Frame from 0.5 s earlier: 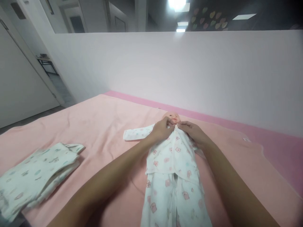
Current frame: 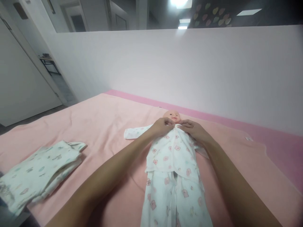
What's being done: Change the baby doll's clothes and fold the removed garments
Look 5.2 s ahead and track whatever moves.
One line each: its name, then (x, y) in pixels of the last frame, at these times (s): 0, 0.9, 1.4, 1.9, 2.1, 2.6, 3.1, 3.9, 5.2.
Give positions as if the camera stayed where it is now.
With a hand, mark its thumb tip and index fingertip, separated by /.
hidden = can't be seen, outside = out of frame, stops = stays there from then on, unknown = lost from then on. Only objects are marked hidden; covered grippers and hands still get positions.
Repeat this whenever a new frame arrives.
white baby shirt with pink print: (172, 149) (172, 149) (173, 148) (175, 155) (175, 155) (179, 163) (176, 164) (176, 164) (171, 148)
white baby pants with pink print: (176, 201) (176, 201) (176, 201) (176, 201) (176, 201) (176, 201) (171, 194) (175, 200) (175, 210)
left hand: (176, 127)/(174, 125) (175, 126)/(173, 125) (168, 133)/(164, 127) (149, 179)/(147, 171) (143, 176)/(143, 173) (146, 187)/(146, 183) outside outside (135, 137)/(138, 131)
right hand: (177, 127)/(178, 125) (176, 126)/(179, 125) (185, 135)/(187, 130) (202, 190)/(198, 178) (207, 193)/(202, 187) (209, 217)/(208, 224) outside outside (215, 156)/(215, 146)

